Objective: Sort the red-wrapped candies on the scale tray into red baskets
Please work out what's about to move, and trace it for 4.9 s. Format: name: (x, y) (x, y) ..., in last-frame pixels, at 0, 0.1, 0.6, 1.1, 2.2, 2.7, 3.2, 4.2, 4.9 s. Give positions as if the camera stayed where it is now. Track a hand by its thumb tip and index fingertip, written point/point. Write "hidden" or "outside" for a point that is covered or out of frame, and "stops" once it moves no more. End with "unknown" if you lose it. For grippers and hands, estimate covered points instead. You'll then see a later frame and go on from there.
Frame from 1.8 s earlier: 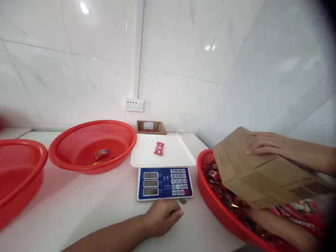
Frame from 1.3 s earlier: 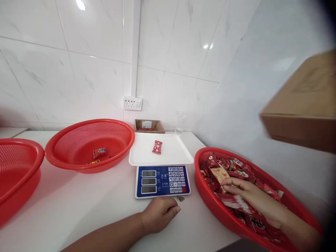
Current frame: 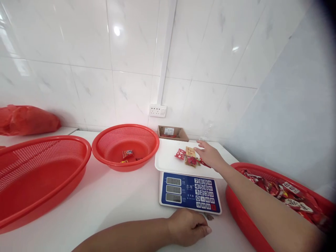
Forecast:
small pink-red candy: (192, 161) (198, 168) stops
red patterned candy: (204, 162) (206, 163) (211, 164) stops
red and white snack bag: hidden hidden hidden hidden outside outside (266, 211) (179, 157) (181, 159)
left hand: (209, 231)/(211, 236) (209, 232)/(210, 236) (210, 231)/(210, 236) (209, 227)/(208, 236) (210, 227)/(206, 235) (209, 227)/(206, 235) (209, 232)/(208, 236) (210, 237)/(210, 237) outside
right hand: (195, 148)/(196, 142) (198, 148)/(200, 145) (218, 155)/(218, 150) (308, 236)/(292, 217) outside/(330, 242) outside unknown

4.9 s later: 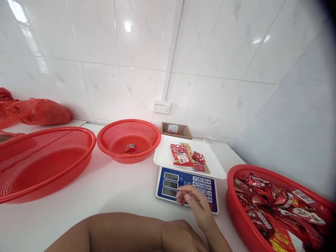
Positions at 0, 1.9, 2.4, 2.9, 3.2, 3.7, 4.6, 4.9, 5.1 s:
red mesh basket: (129, 140) (112, 163) (20, 220) (11, 191) (26, 159) stops
red mesh basket: (42, 161) (42, 161) (42, 161) (42, 161) (42, 161) (134, 146) (125, 149) stops
red and white snack bag: (181, 155) (181, 155) (181, 155) (181, 155) (181, 155) (181, 155) (181, 155) (180, 155) (176, 159)
left hand: outside (82, 152)/(77, 151) (80, 154)/(96, 147) (102, 161)/(101, 142) (84, 167)/(100, 147) (106, 158)/(108, 144) (174, 164)/(176, 152) (183, 166)/(186, 156) (173, 164)/(180, 158)
right hand: (188, 192)/(182, 189) (162, 220)/(155, 208) (160, 219)/(155, 208) stops

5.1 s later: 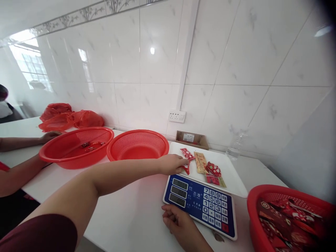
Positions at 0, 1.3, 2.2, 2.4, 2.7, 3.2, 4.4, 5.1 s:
yellow snack packet: (201, 162) (201, 162) (201, 162) (201, 162) (198, 162) (194, 157) (146, 150) (145, 150)
small pink-red candy: (213, 180) (216, 168) hidden hidden hidden hidden hidden hidden
red and white snack bag: (186, 167) (139, 151) stops
left hand: (181, 170)/(189, 165) (215, 171)/(212, 165) (160, 148)/(156, 138) (183, 156)/(182, 145) (208, 178)/(204, 172) (192, 169)/(194, 170) (141, 162)/(145, 157) (183, 242)/(181, 246)
right hand: (163, 218)/(160, 210) (163, 218)/(159, 209) (163, 218)/(160, 210) (163, 217)/(160, 210) (163, 216)/(161, 210) (162, 218)/(160, 211) (165, 215)/(160, 208) outside

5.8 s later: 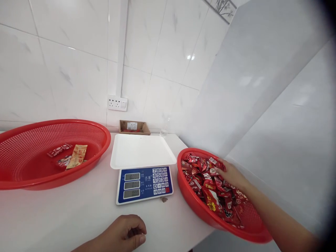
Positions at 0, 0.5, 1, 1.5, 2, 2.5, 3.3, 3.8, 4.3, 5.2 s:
plain red square packet: hidden hidden hidden (190, 152) (138, 149) stops
right hand: (216, 166)/(215, 159) (212, 184)/(204, 176) unknown

